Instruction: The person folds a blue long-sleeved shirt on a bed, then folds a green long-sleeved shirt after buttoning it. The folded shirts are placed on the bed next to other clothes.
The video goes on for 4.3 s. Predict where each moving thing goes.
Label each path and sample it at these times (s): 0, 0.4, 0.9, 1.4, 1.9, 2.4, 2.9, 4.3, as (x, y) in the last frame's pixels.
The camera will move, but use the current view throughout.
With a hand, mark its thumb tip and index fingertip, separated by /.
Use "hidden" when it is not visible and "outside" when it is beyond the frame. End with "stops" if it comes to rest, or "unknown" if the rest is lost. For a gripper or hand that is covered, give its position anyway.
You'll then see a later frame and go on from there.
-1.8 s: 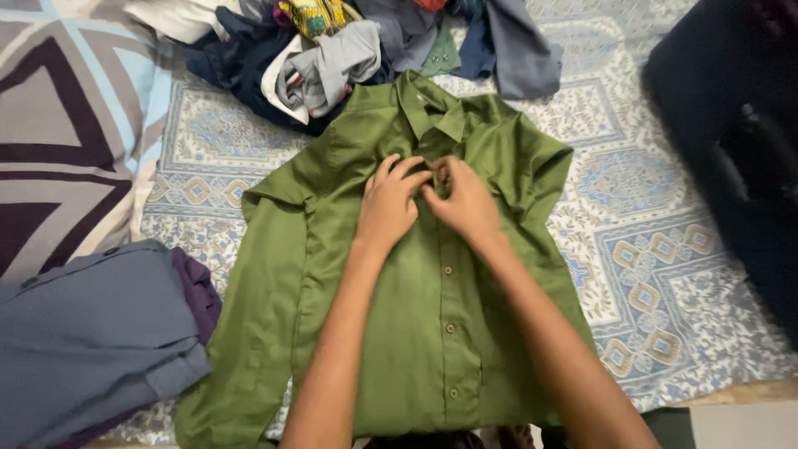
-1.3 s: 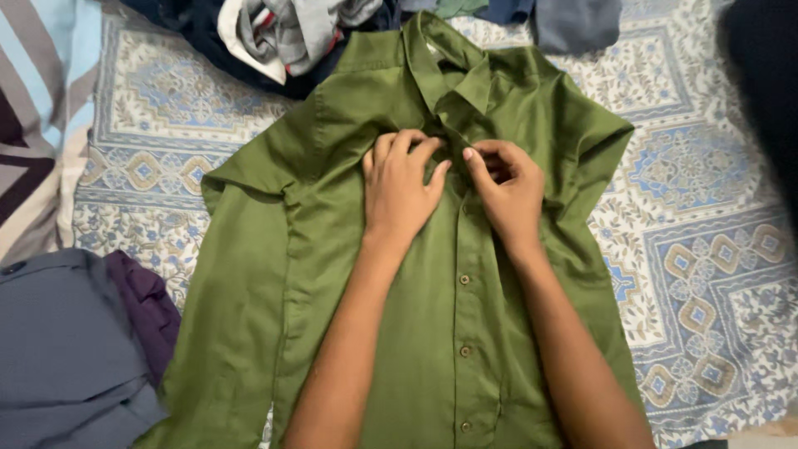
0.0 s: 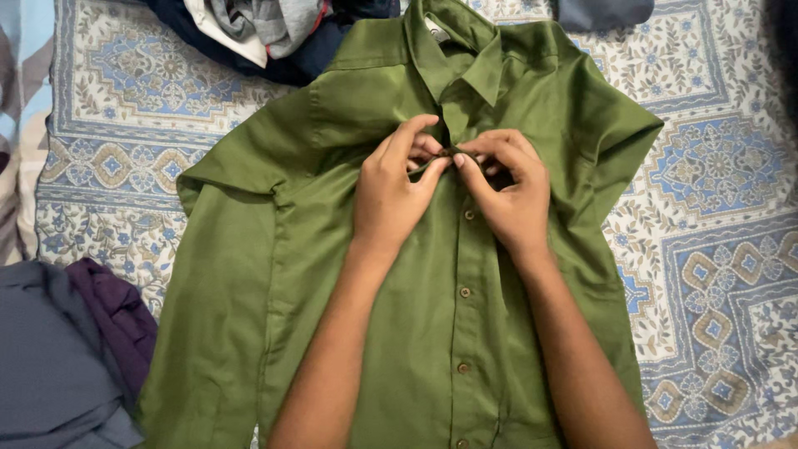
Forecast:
left hand: (446, 161)/(433, 120) (443, 162)/(437, 117) (444, 154)/(432, 122) (446, 158)/(437, 133) (444, 155)/(433, 132) (442, 152)/(432, 133) (446, 156)/(439, 143) (437, 151)/(430, 149)
right hand: (461, 160)/(466, 150) (461, 159)/(465, 149) (462, 160)/(465, 149) (474, 151)/(483, 142) (462, 158)/(471, 149) (465, 156)/(469, 140) (468, 156)/(467, 139) (451, 158)/(451, 140)

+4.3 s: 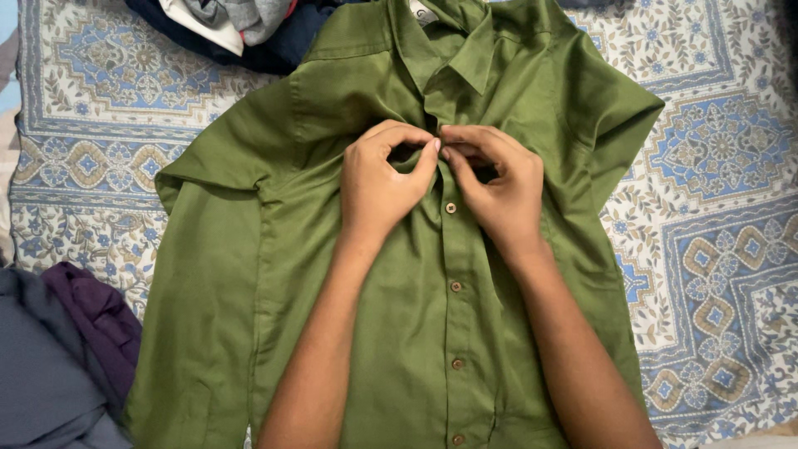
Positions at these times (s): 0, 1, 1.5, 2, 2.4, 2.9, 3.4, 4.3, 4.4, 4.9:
green long-sleeved shirt: (426, 272) (430, 272) (433, 273) (434, 271) (430, 275) (419, 276) (397, 364) (409, 372) (410, 365) (391, 355)
left hand: (434, 140)/(428, 138) (433, 141)/(428, 132) (440, 147)/(433, 135) (444, 149)/(432, 140) (433, 149)/(418, 118) (385, 185)/(385, 128) outside/(269, 446) outside outside (377, 390)/(370, 372)
right hand: (449, 148)/(449, 129) (447, 153)/(454, 145) (452, 155)/(459, 146) (454, 152)/(461, 149) (488, 129)/(480, 119) (513, 166)/(503, 144) outside/(611, 434) (641, 442)/(630, 441) (625, 448)/(616, 444) (521, 346)/(527, 327)

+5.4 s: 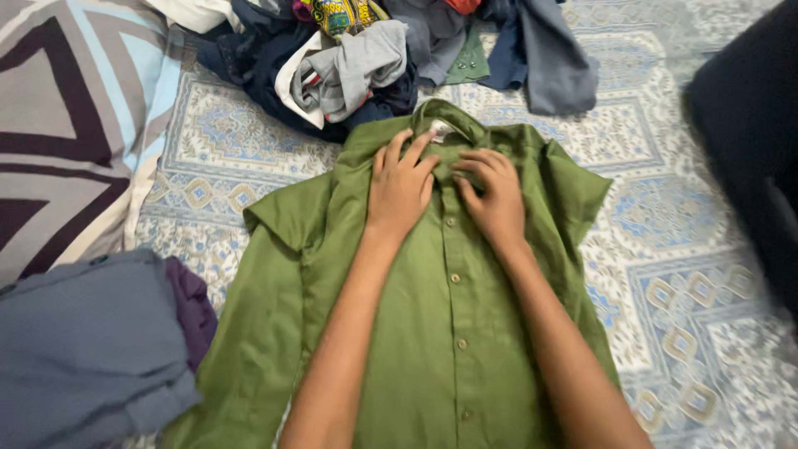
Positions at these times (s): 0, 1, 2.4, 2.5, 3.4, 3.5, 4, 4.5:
left hand: (431, 177)/(435, 160) (441, 192)/(453, 174) (449, 193)/(449, 182) (448, 193)/(449, 183) (453, 192)/(452, 178) (455, 191)/(453, 177) (452, 191)/(449, 180) (451, 186)/(442, 179)
right hand: (456, 181)/(456, 165) (463, 199)/(464, 185) (460, 194)/(460, 182) (459, 195)/(462, 184) (463, 193)/(465, 189) (463, 194)/(464, 189) (466, 197)/(465, 188) (492, 184)/(488, 169)

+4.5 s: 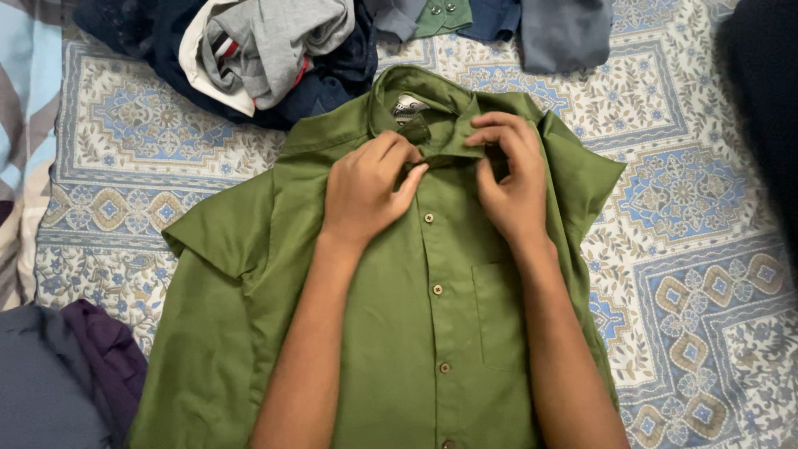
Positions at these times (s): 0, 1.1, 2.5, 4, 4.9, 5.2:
green long-sleeved shirt: (415, 312) (420, 301) (626, 187) (449, 373) (441, 355) (443, 357)
left hand: (426, 169)/(413, 161) (318, 171)/(286, 133) unknown
right hand: (477, 162)/(471, 144) (576, 174)/(586, 149) outside outside (578, 448)/(594, 404) (566, 434)/(579, 390)

